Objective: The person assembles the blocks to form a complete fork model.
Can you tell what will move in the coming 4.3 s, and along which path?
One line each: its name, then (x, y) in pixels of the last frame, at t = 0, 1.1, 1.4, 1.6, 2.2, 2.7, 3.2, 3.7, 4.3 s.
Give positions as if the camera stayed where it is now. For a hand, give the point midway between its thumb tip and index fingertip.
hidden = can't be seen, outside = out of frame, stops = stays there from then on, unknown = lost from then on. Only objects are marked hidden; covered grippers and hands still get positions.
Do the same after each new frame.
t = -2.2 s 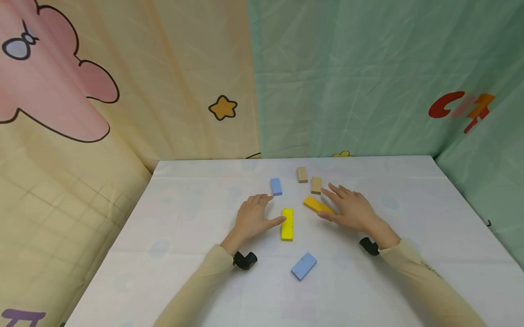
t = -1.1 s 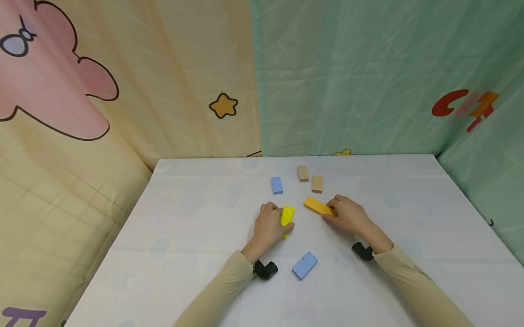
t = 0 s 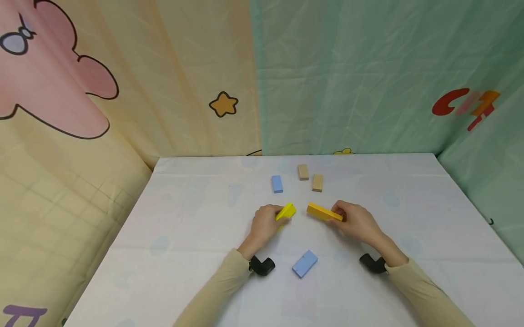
long yellow block: (284, 214) (301, 216) stops
long orange block: (325, 213) (329, 210) (329, 209) (329, 209) (330, 208) (322, 202) (306, 196) (300, 197) (300, 194)
left hand: (286, 216) (298, 214) (297, 214) (297, 214) (304, 229) stops
right hand: (330, 220) (335, 218) (334, 217) (333, 217) (335, 216) (327, 208) (311, 197) (304, 197) (303, 195)

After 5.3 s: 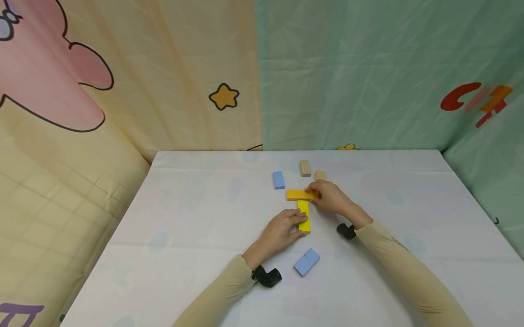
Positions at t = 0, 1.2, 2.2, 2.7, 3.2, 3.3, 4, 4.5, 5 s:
larger blue block: (306, 262) (306, 262) (306, 262) (306, 262) (306, 262) (306, 262) (307, 262) (309, 255) (322, 249)
right hand: (308, 197) (308, 200) (308, 200) (315, 202) (315, 244) (313, 250) (308, 262) (310, 258) (318, 252)

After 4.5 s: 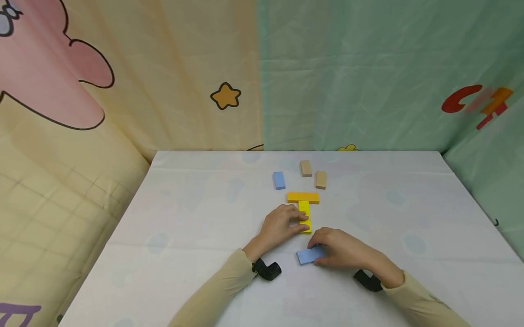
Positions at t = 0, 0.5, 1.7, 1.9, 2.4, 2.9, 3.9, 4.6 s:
larger blue block: (310, 255) (323, 249) (320, 253) (314, 249) (311, 249) (307, 244) stops
right hand: (312, 259) (319, 253) (321, 256) (315, 254) (314, 253) (310, 252) (310, 252) (315, 244)

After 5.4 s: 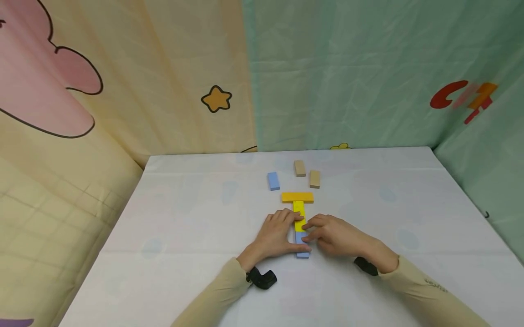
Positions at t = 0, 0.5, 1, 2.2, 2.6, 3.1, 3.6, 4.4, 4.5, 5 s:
right hand: (309, 240) (310, 233) (313, 187) (307, 178) (307, 180) (306, 181) (306, 180) (305, 170) (303, 170) (297, 172)

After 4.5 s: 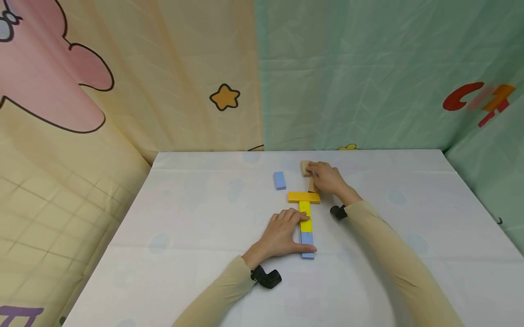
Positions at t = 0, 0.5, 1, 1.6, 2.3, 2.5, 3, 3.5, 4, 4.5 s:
small wooden block: (306, 168) (304, 169) (303, 173) (302, 180) (304, 184) stops
left hand: (311, 235) (311, 235) (311, 235) (311, 235) (311, 235) (311, 236) (311, 236) (311, 235) (311, 235) (292, 197)
right hand: (310, 170) (304, 172) (304, 177) (303, 184) (305, 189) (305, 190) (301, 196) stops

